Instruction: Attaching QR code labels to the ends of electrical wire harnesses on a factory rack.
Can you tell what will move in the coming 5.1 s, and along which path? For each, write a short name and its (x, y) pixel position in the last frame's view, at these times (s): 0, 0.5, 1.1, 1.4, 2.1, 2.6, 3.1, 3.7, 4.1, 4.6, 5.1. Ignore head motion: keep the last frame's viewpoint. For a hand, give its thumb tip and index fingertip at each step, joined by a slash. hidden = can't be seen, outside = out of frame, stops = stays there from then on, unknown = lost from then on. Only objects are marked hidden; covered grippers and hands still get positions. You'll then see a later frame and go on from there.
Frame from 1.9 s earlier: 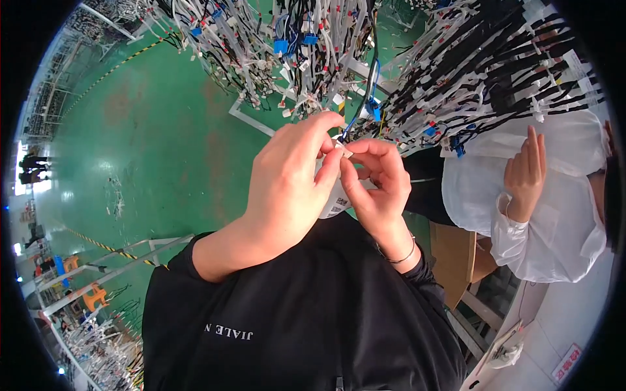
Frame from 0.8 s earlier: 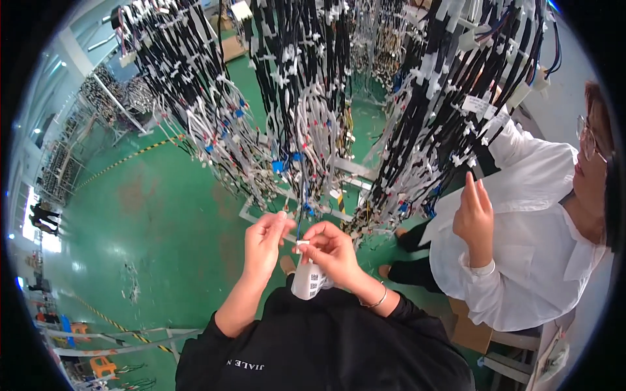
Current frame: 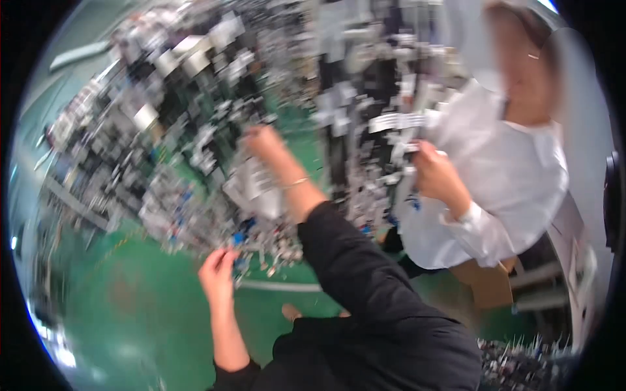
white sheet of QR code labels: (262, 191) (295, 249) (332, 290) (326, 290) (327, 290) (316, 277) (300, 265) (286, 243) (291, 244) (287, 230) (291, 231)
black wire harness with blue and white connectors: (238, 238) (237, 239) (271, 242) hidden hidden hidden hidden hidden hidden hidden hidden
black wire harness with blue and white connectors: hidden hidden (296, 251) (295, 246) (307, 227) (309, 205) (303, 202) (303, 208) (299, 215) (297, 211) (302, 213)
left hand: (230, 253)/(228, 248) (231, 245)/(225, 239) (279, 254)/(264, 237) (302, 271)/(301, 262) (309, 254)/(306, 249) (280, 265)/(291, 260) (293, 286)/(287, 275) (267, 247)/(253, 237) (284, 253)/(276, 245) (287, 245)/(282, 237) (290, 249)/(284, 242)
right hand: (250, 141)/(252, 135) (281, 203)/(279, 206) (303, 244)/(281, 239) (301, 240)/(281, 227) (319, 240)/(308, 239) (320, 219)/(305, 216) (315, 215)/(302, 212) (318, 233)/(309, 227) (306, 245)/(302, 237) (301, 243)/(298, 235) (304, 246)/(303, 237)

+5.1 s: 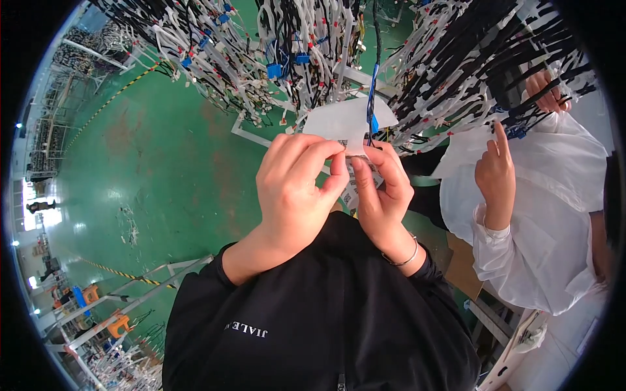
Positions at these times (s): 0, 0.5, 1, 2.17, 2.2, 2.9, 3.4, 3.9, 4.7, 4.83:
white sheet of QR code labels: (347, 135) (351, 156) (365, 228) (373, 245) (373, 244) (370, 218) (363, 179) (374, 197) (382, 202) (384, 199)
black wire harness with blue and white connectors: hidden hidden hidden hidden hidden hidden hidden (372, 117) (392, 135) (390, 132)
black wire harness with blue and white connectors: (372, 117) (382, 113) (395, 122) (396, 137) (396, 136) (392, 118) (384, 109) (384, 104) (420, 123) (425, 123)
small QR code sticker: (342, 144) (328, 134) (400, 170) (404, 183) (404, 182) (397, 160) (390, 141) (403, 148) hidden hidden
left hand: (336, 159)/(335, 149) (328, 147)/(323, 137) (373, 176)/(391, 171) (373, 186)/(397, 180) (374, 185)/(398, 179) (362, 181)/(404, 158) (355, 38)/(330, 22) (356, 48)/(371, 53) (386, 163)/(388, 141) (382, 164)/(386, 143)
right hand: (354, 161)/(360, 149) (359, 164)/(370, 144) (390, 181)/(396, 136) (394, 199)/(403, 154) (394, 197)/(402, 154) (387, 174)/(393, 137) (388, 146)/(392, 126) (410, 149)/(398, 125) (424, 156)/(420, 137) (427, 160)/(424, 138)

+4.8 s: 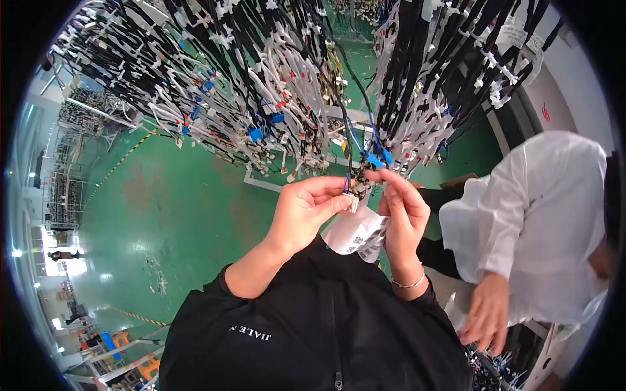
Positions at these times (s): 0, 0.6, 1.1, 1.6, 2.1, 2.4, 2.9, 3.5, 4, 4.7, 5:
white sheet of QR code labels: (354, 232) (353, 224) (381, 228) (396, 215) (398, 218) (383, 222) (380, 225) (382, 226) (378, 225) (333, 201) (269, 182)
black wire harness with blue and white connectors: (349, 171) (394, 164) (448, 166) (455, 161) (456, 156) (447, 158) (442, 158) (444, 158) (440, 151) hidden hidden
black wire harness with blue and white connectors: (380, 154) (405, 167) (459, 172) (467, 162) (468, 161) (457, 161) (453, 160) (457, 165) (453, 157) hidden hidden
bunch of black wire harnesses: hidden (254, 84) (258, 42) (269, 42) (275, 50) (271, 61) (237, 87) (223, 86) (217, 81) (231, 95) (245, 96)
left hand: (347, 201)/(350, 182) (324, 138)/(325, 121) (274, 18)/(249, 14) (264, 47)/(286, 20) (276, 55)/(290, 28) (292, 49)/(293, 51) (291, 91)/(275, 59) (229, 73)/(225, 65) (220, 73)/(219, 70) (200, 82)/(220, 77) (211, 88)/(227, 80)
right hand: (389, 188)/(382, 168) (412, 215)/(416, 187) (472, 246)/(483, 207) (484, 230)/(487, 195) (478, 222)/(484, 195) (470, 220)/(476, 189) (467, 222)/(470, 191) (467, 223)/(475, 191) (463, 219)/(471, 189) (344, 156)/(352, 133) (265, 109)/(262, 88)

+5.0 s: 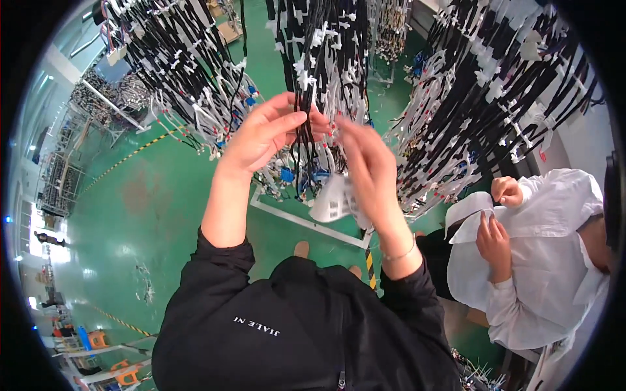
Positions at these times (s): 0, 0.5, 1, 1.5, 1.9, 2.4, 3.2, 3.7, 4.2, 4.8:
white sheet of QR code labels: (335, 200) (340, 151) (383, 255) (355, 262) (345, 266) (377, 219) (310, 166) (331, 191) (326, 198) (276, 242)
bunch of black wire harnesses: (304, 122) (315, 110) (327, 127) (333, 130) stops
black wire harness with blue and white connectors: hidden (321, 99) (389, 187) (362, 204) (358, 192) (416, 158) (343, 161) (349, 176) (345, 183) (303, 216)
small QR code sticker: hidden hidden hidden hidden hidden hidden (321, 173) (327, 179) (304, 199) (278, 222)
left hand: (300, 109)/(313, 105) (310, 101)/(314, 99) (322, 123)/(321, 105) (340, 226)/(337, 214) (340, 231)/(336, 219) (345, 232)/(348, 232) (301, 182)/(302, 165) (315, 188)/(316, 177) (310, 191)/(308, 184) (273, 219)/(275, 215)
right hand: (343, 138)/(341, 121) (327, 76)/(328, 85) (391, 189)/(376, 192) (380, 207)/(355, 186) (356, 219)/(347, 204) (406, 182)/(405, 174) (315, 202)/(325, 185) (321, 211)/(334, 193) (321, 219)/(327, 200) (279, 253)/(286, 233)

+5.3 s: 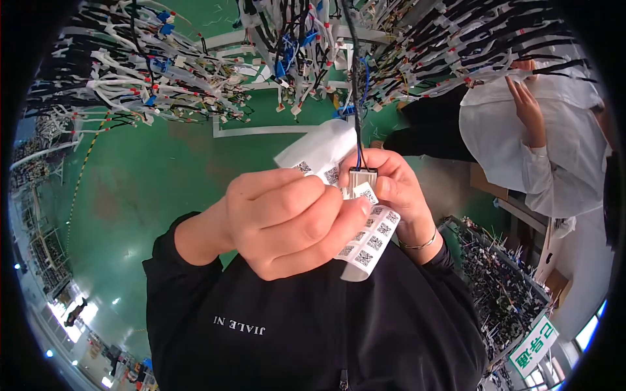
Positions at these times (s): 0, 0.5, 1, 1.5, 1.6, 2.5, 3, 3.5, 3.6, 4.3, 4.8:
white sheet of QR code labels: (340, 186) (313, 173) (280, 178) (259, 186) (252, 187) (194, 209) (171, 217) (165, 218) (162, 219) (273, 252) (429, 104)
black wire harness with blue and white connectors: (357, 122) (317, 117) (79, 194) (32, 250) (27, 259) hidden hidden hidden hidden hidden (515, 33)
small QR code sticker: (368, 195) (339, 201) (308, 215) (288, 225) (282, 228) (208, 254) (200, 258) (189, 263) (187, 264) (289, 262) hidden
left hand: (337, 208)/(357, 207) (314, 215)/(330, 209) (275, 224)/(288, 225) (255, 234)/(268, 239) (248, 234)/(260, 237) (190, 253)/(187, 257) (175, 260)/(178, 266) (160, 265)/(161, 271) (162, 266)/(160, 272) (283, 251)/(253, 202) unknown
right hand: (382, 182)/(340, 166) (366, 192)/(310, 178) (331, 207)/(282, 187) (307, 220)/(263, 198) (301, 221)/(258, 199) (232, 241)/(200, 216) (218, 253)/(180, 234) (205, 257)/(175, 228) (201, 261)/(171, 231) (305, 258)/(273, 229) (431, 105)/(424, 96)

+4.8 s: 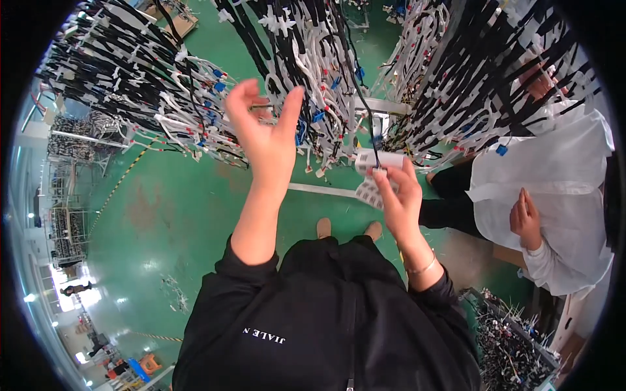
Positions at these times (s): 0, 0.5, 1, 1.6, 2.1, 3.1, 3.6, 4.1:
white sheet of QR code labels: (377, 176) (378, 129) (357, 164) (352, 189) (319, 219) (357, 197) (356, 204) (342, 208)
bunch of black wire harnesses: (279, 73) (268, 82) (279, 120) (251, 140) (301, 120) stops
black wire harness with blue and white connectors: (373, 137) (374, 88) (345, 109) hidden hidden hidden hidden hidden
black wire harness with blue and white connectors: hidden hidden hidden (306, 192) (317, 185) (333, 189) (332, 187) (324, 185)
left hand: (301, 95)/(260, 85) (282, 72)/(277, 71) (298, 135)/(304, 128) (246, 139)/(261, 131) (282, 186)/(255, 162) (317, 218)/(316, 211) (321, 215)/(320, 209) (319, 230)/(322, 227)
right hand: (376, 177)/(374, 171) (377, 118)/(378, 120) (357, 178)/(351, 167) (333, 213)/(340, 201) (338, 226)/(335, 218) (344, 234)/(345, 221) stops

